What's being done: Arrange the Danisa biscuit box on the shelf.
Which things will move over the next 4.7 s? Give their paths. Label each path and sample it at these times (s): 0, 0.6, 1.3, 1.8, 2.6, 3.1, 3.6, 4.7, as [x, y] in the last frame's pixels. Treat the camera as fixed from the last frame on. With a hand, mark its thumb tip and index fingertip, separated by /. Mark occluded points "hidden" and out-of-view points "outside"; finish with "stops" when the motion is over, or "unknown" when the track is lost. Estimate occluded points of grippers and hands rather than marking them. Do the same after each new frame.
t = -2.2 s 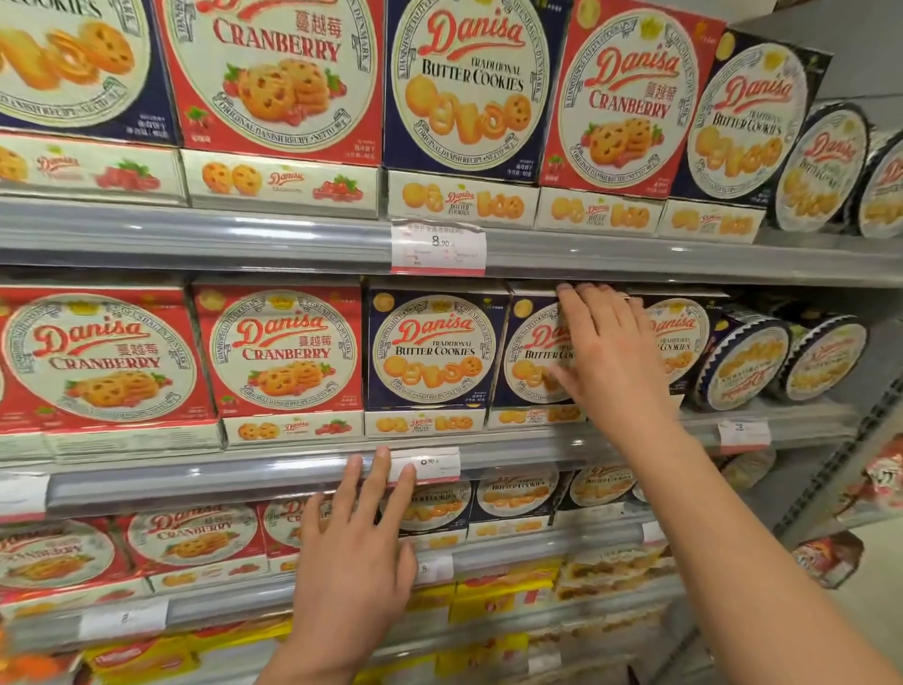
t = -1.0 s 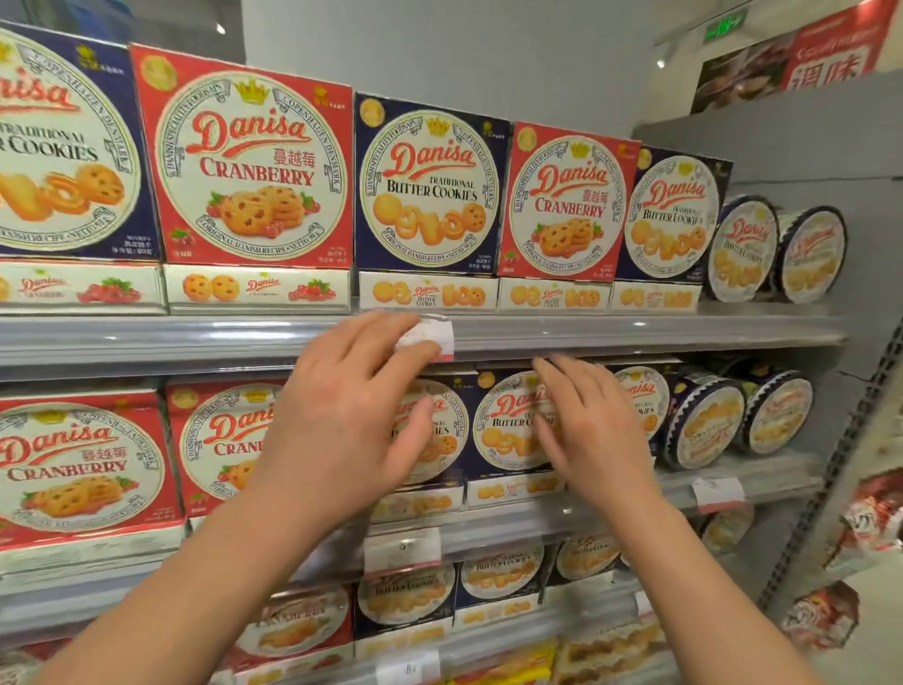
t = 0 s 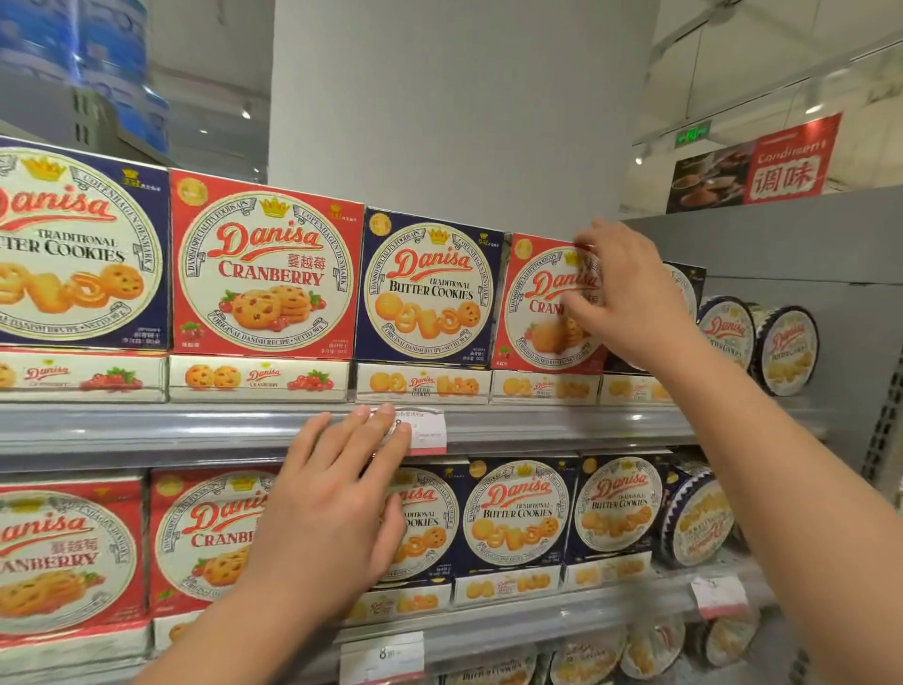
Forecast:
red Danisa cranberry cookie box: [553, 304] [583, 402] [302, 540] outside outside outside outside outside
navy Danisa butter cookie box: [79, 247] [79, 247] [79, 247] [79, 247] [34, 252] [112, 310] [37, 528] outside
left hand: [394, 496]/[396, 437] [398, 491]/[400, 436] [233, 599]/[240, 527] outside outside outside outside outside
right hand: [562, 290]/[578, 240] [623, 384]/[622, 323] [315, 454]/[317, 422] [22, 227]/[59, 180] [10, 217]/outside [77, 211]/[42, 135] outside/[13, 352] outside

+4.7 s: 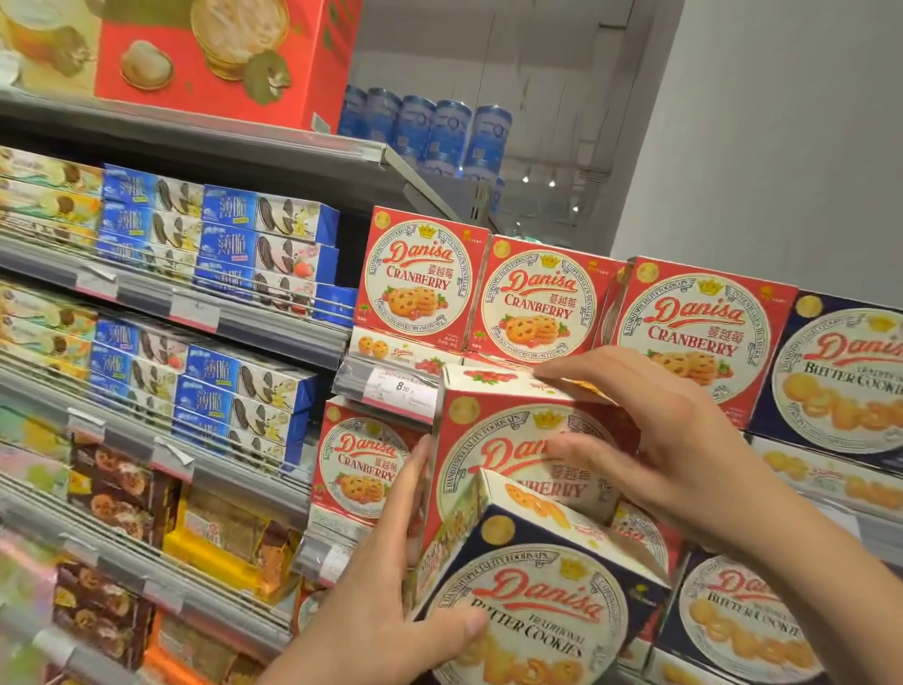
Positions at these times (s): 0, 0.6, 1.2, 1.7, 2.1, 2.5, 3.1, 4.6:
red Danisa cranberry cookie box: [529, 449] [586, 314] [538, 302] [538, 307] [545, 309] stops
navy Danisa butter cookie box: [533, 607] [470, 527] [500, 494] [498, 497] [493, 497] [494, 496] [492, 497] [546, 468]
left hand: [504, 619]/[441, 440] [436, 499]/[437, 447] [454, 451]/[432, 384] [448, 447]/[436, 396] [452, 449]/[440, 398] [450, 444]/[440, 398] [447, 441]/[440, 396] [379, 269]/[347, 246]
right hand: [555, 438]/[540, 369] [628, 289]/[640, 247] [561, 260]/[573, 228] [551, 263]/[562, 231] [561, 291]/[566, 238] [563, 287]/[568, 235] [611, 268]/[620, 231] [602, 456]/[601, 411]

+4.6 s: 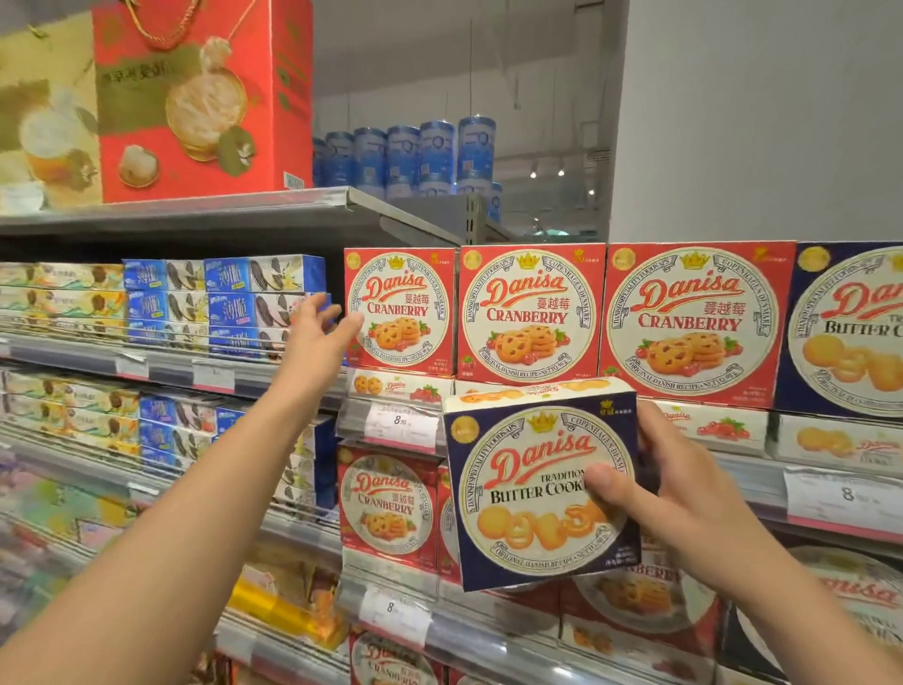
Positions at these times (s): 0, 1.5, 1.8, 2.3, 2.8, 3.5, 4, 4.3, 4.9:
navy Danisa butter cookie box: [543, 487] [553, 487] [554, 487] [554, 488] [552, 485] [893, 525] outside outside outside
left hand: [358, 309]/[328, 291] [362, 312]/[360, 307] [357, 312]/[355, 307] [364, 312]/[362, 308] [395, 341]/[385, 320] [885, 570]/[815, 499] outside outside outside
right hand: [589, 470]/[588, 418] [596, 468]/[592, 417] [596, 467]/[591, 419] [590, 454]/[592, 418] [602, 455]/[606, 414] outside outside outside outside

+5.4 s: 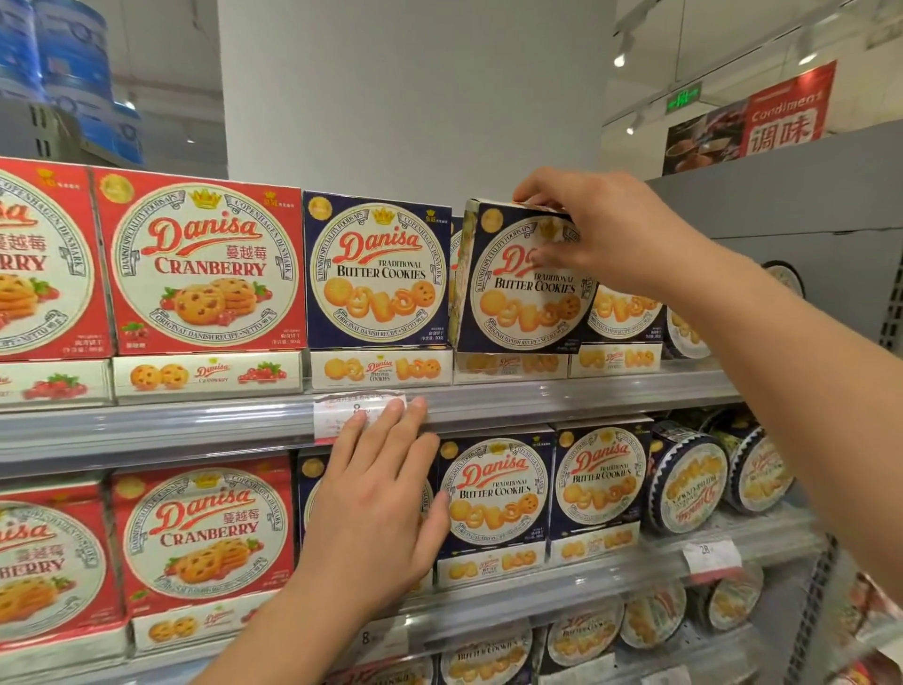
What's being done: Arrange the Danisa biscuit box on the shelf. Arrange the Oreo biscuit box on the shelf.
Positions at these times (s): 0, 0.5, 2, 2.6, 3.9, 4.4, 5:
left hand: [442, 488]/[427, 442] [450, 480]/[427, 412] [443, 480]/[429, 412] [435, 481]/[426, 413] [412, 209]/[394, 189] [411, 205]/[391, 188] [357, 314]/[355, 262]
right hand: [532, 256]/[517, 199] [515, 295]/[511, 195] [491, 290]/[496, 194] [494, 420]/[490, 391] [491, 452]/[484, 411] [492, 454]/[484, 412] [488, 459]/[484, 410]

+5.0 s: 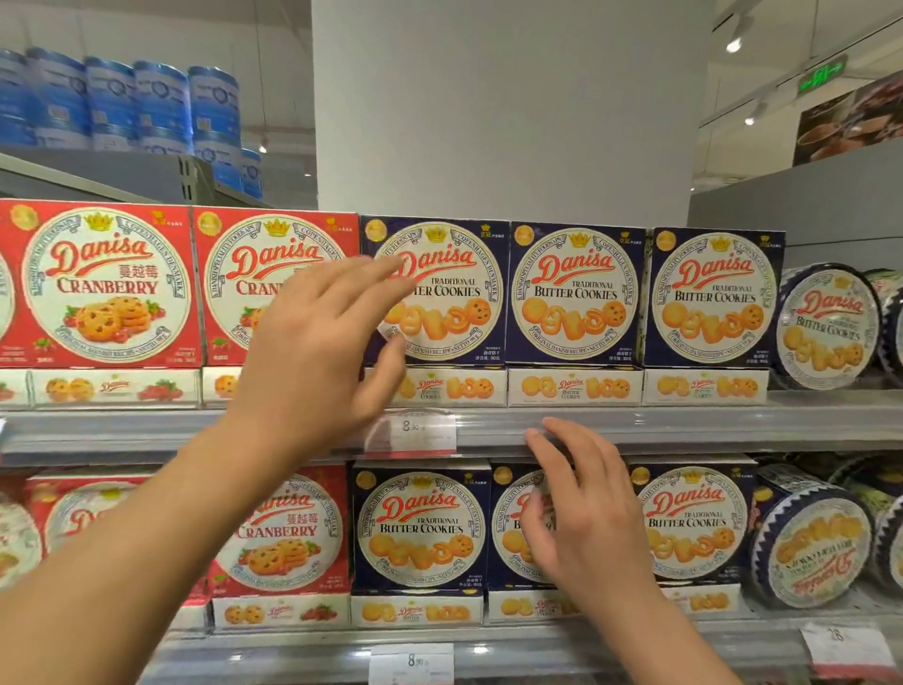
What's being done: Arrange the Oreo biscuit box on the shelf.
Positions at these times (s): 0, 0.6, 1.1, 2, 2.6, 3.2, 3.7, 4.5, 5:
left hand: [398, 334]/[401, 282] [76, 521]/[51, 445] outside outside outside outside outside outside outside
right hand: [542, 490]/[539, 436] [334, 534]/[339, 467] [2, 552]/[14, 457] outside outside outside outside outside outside

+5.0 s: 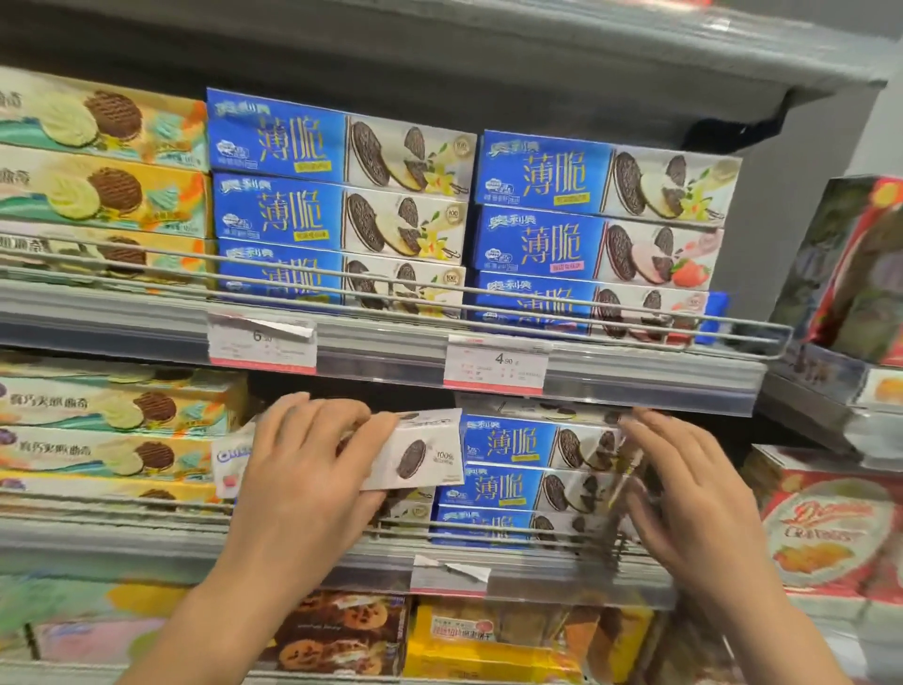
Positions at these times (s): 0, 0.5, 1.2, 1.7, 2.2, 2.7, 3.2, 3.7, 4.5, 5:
strawberry Oreo Thins box: [343, 452] [320, 474] [325, 472] [289, 656] outside [228, 677] [236, 668] [248, 653] [613, 362] [678, 133]
vanilla Oreo Thins box: [607, 179] [607, 179] [612, 180] [389, 425] [308, 450] [356, 429] [353, 418] [365, 423] stops
left hand: [369, 493]/[380, 417] [372, 505]/[356, 449] [378, 498]/[354, 443] outside/[310, 612] outside/[245, 676] outside/[248, 646] outside/[257, 623] outside/[272, 621] [486, 383]/[403, 313] [587, 139]/[548, 75]
right hand: [631, 477]/[625, 423] [663, 268]/[661, 214] [652, 236]/[689, 152] [468, 473]/[486, 397] [347, 494]/[357, 428] [374, 469]/[381, 410] [371, 458]/[378, 403] [346, 498]/[356, 453] [730, 395]/[826, 334] [781, 166]/[780, 154]

